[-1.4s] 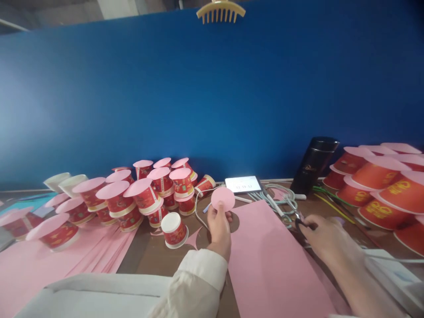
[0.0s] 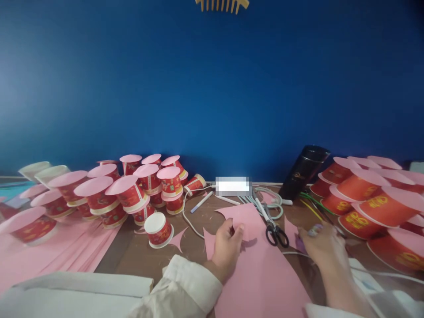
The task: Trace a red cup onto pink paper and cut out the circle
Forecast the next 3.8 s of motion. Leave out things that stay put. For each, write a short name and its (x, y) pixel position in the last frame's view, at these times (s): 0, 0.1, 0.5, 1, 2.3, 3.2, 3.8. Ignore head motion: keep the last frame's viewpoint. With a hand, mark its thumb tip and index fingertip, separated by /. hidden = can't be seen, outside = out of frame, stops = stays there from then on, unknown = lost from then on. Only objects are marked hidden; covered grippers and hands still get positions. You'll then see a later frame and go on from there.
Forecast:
pink paper circle: (244, 229) (244, 229) (246, 230) (243, 226) (225, 238) hidden hidden
purple and white glue stick: (310, 234) (311, 235) (302, 231) (292, 216) (256, 230) (258, 231) (265, 224)
purple glue stick cap: (300, 244) (301, 245) (290, 237) (271, 224) (237, 233) (242, 240) (236, 252)
left hand: (245, 224)/(237, 235) (245, 224)/(237, 235) (244, 225)/(238, 238) (241, 226)/(238, 236) (235, 244)/(229, 224) (241, 248)/(236, 245) (238, 262)/(237, 251)
right hand: (302, 225)/(322, 223) (299, 227)/(324, 222) (297, 233)/(318, 228) (276, 217)/(278, 221) (243, 234)/(245, 231) (255, 229)/(256, 241) (266, 221)/(259, 221)

